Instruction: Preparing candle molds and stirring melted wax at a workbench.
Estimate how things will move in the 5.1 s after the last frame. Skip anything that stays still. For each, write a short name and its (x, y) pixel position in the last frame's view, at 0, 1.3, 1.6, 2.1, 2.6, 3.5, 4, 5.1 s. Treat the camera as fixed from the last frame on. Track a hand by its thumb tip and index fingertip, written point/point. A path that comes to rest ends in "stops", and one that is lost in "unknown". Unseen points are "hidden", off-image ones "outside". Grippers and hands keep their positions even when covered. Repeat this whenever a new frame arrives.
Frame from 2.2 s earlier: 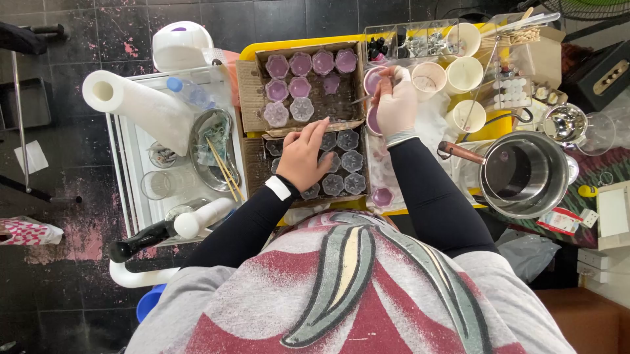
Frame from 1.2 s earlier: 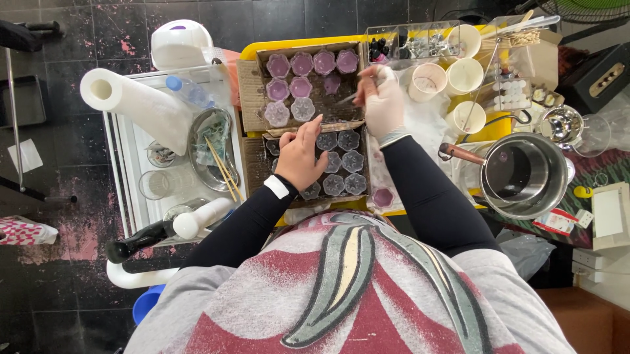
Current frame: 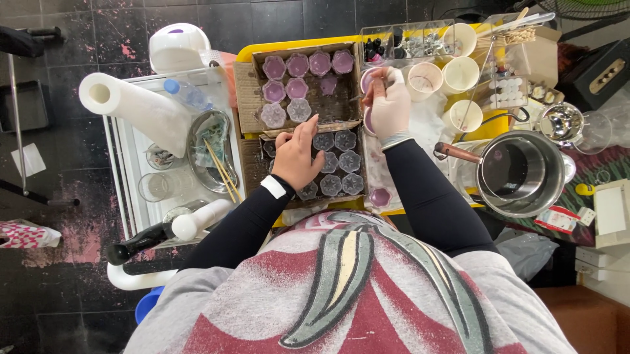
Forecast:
thin metal spatula: (366, 95) (359, 86) (365, 83) (361, 82) (414, 107) (556, 180) (560, 172) (559, 177)
left hand: (320, 154)/(313, 115) (320, 153)/(312, 115) (320, 154)/(313, 115) (321, 154)/(313, 115) (323, 151)/(316, 118) (450, 163)/(456, 142) (457, 163)/(455, 134) (461, 162)/(454, 150)
right hand: (375, 76)/(373, 77) (368, 70)/(366, 69) (375, 65)/(374, 65) (375, 65)/(372, 62) (510, 98)/(478, 73) (592, 166)/(579, 150) (591, 154)/(581, 140) (615, 166)/(598, 152)

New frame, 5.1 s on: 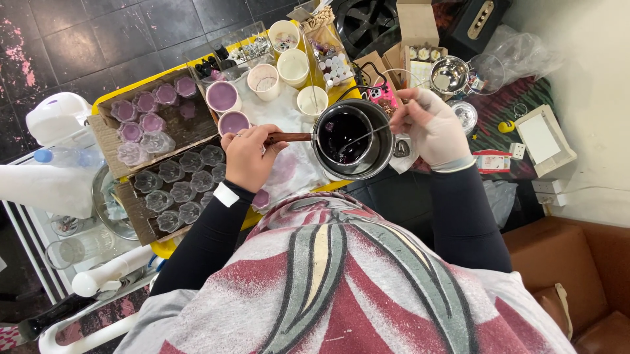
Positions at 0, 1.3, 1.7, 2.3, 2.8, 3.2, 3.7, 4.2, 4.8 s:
thin metal spatula: (376, 130) (378, 120) (390, 122) (381, 134) (381, 124) (392, 128) (408, 124) (368, 107) (183, 108)
left hand: (288, 143)/(279, 134) (288, 144)/(279, 134) (288, 143)/(279, 134) (286, 144)/(278, 136) (286, 144)/(278, 134) (286, 142)/(278, 132) (288, 143)/(278, 133) (263, 157)/(235, 124) (176, 190)/(167, 177)
right hand: (410, 105)/(396, 97) (424, 99)/(416, 88) (430, 99)/(422, 89) (386, 111)/(377, 91) (390, 107)/(384, 90) (436, 110)/(425, 98) (460, 100)/(445, 94) (443, 95)/(419, 85) (186, 88)/(180, 86)

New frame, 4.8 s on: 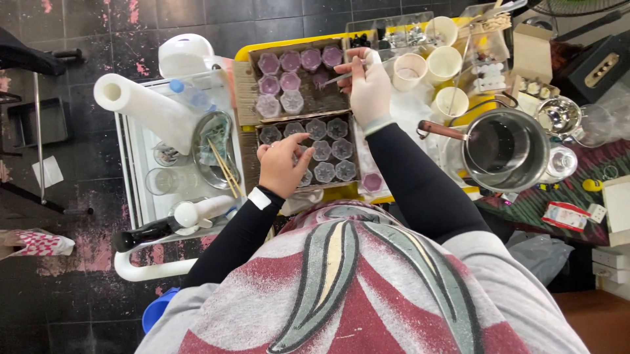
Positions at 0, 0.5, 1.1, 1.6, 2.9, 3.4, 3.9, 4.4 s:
thin metal spatula: (343, 76) (334, 74) (331, 74) (321, 66) (339, 76) (327, 73) (334, 76) (337, 77)
right hand: (356, 57)/(349, 55) (341, 49)/(338, 53) (338, 53)/(334, 54) (312, 66)/(313, 52) (344, 59)/(350, 63) (334, 52)/(343, 57) (342, 56)/(347, 60) (348, 55)/(352, 62)

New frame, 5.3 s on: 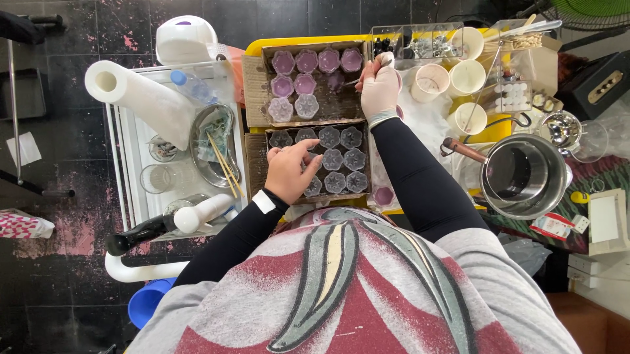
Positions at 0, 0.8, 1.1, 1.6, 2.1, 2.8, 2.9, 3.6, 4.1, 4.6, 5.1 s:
thin metal spatula: (357, 82) (354, 81) (346, 77) (348, 79) (356, 80) (359, 81) (365, 74) (372, 83) (373, 83) (389, 97) (595, 194)
left hand: (321, 159)/(318, 144) (320, 159)/(317, 144) (324, 159)/(321, 144) (325, 159)/(323, 143) (324, 159)/(322, 143) (324, 161)/(321, 145) (325, 161)/(323, 146) (325, 161)/(323, 148) (326, 162)/(324, 148) (313, 128)/(323, 123) (369, 143)/(376, 137)
right hand: (368, 60)/(373, 68) (366, 58)/(372, 67) (354, 55)/(361, 63) (357, 57)/(364, 65) (364, 59)/(370, 66) (367, 60)/(377, 66) (367, 60)/(372, 55) (387, 60)/(380, 59) (392, 62)/(387, 58) (436, 77)/(423, 76) outside

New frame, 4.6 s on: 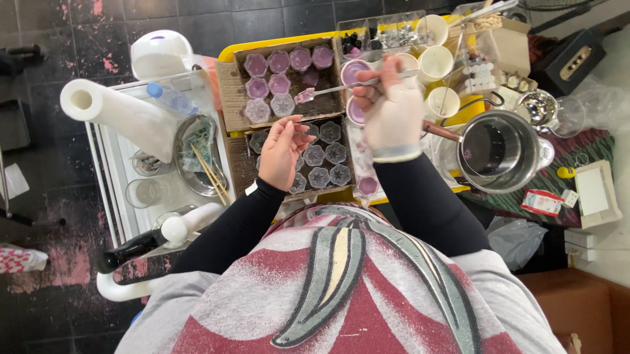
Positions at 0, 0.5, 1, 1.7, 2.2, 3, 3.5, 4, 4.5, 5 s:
thin metal spatula: (354, 85) (561, 158) (523, 161) (522, 157) (526, 157) (523, 157) (531, 156) (527, 156) (531, 157) (532, 162)
left hand: (288, 125)/(298, 119) (345, 134)/(351, 128) (410, 145)/(404, 106) (413, 137)/(415, 120) stops
right hand: (395, 60)/(384, 61) (609, 153)/(616, 156) (555, 162)/(538, 158) (549, 143)/(552, 134) (564, 152)/(565, 146) (567, 153)/(568, 144) (567, 152)/(567, 146) (571, 151)/(570, 145) (585, 160)/(583, 152) (581, 166)/(584, 155)

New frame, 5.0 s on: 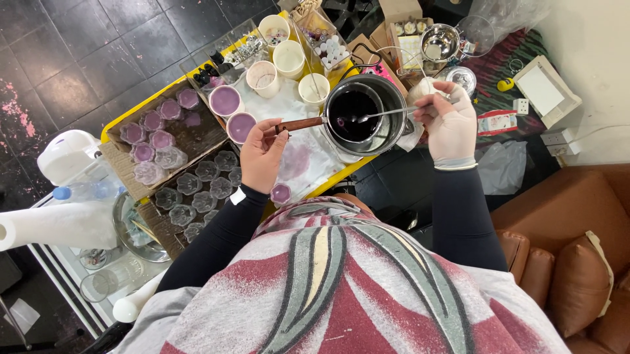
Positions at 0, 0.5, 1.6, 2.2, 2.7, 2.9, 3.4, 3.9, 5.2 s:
thin metal spatula: (402, 110) (421, 109) (245, 147) (194, 113) (199, 112) (191, 116) (190, 116) (191, 119) (204, 95)
small steel pot with wooden handle: (353, 113) (354, 115) (369, 109) stops
left hand: (284, 135)/(280, 121) (284, 136)/(280, 122) (247, 170)/(246, 160) (191, 212)/(191, 204) (195, 206)/(195, 197) (198, 204)/(199, 196) (195, 204)/(196, 195) (198, 200)/(199, 192) (200, 199)/(201, 191)
right hand: (440, 95)/(439, 84) (451, 90)/(451, 84) (282, 125)/(269, 115) (191, 104)/(189, 99) (196, 96)/(192, 95) (188, 105)/(182, 104) (187, 103)/(183, 103) (188, 105)/(184, 107) (196, 92)/(196, 86)

